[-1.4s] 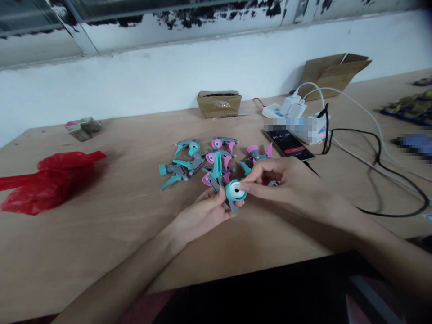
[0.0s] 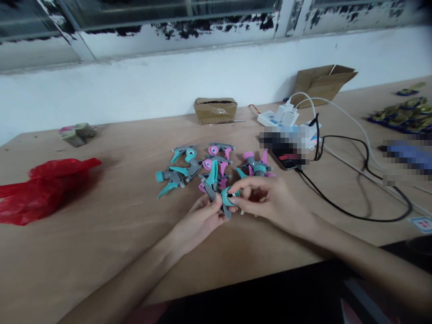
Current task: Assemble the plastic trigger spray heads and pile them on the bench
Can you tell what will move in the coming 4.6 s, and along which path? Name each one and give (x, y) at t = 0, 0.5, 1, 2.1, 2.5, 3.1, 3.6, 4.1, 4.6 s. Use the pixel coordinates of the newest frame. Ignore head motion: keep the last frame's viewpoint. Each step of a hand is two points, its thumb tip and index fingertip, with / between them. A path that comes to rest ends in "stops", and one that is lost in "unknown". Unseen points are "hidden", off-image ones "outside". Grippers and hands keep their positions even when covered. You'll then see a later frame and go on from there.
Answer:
teal and grey trigger spray head: (220, 193) (228, 196) (229, 197) (258, 164) (269, 158) stops
pink and grey trigger spray head: (204, 185) (204, 185) (204, 185) (216, 185) (211, 199) (250, 197) (246, 224) (247, 231) (247, 225)
left hand: (221, 196)/(229, 195) (228, 195)/(246, 208) (227, 198)/(240, 205) (216, 195)/(208, 182) (211, 200)/(204, 190) (248, 205)/(238, 195) (238, 216)/(233, 203) (228, 223)/(227, 209) (233, 224)/(231, 206)
right hand: (234, 203)/(229, 198) (235, 212)/(234, 198) (234, 212)/(238, 202) (269, 170)/(253, 160) (246, 214)/(236, 184) (240, 205)/(236, 189) (237, 229)/(234, 212) (231, 235)/(231, 220) (233, 228)/(230, 213)

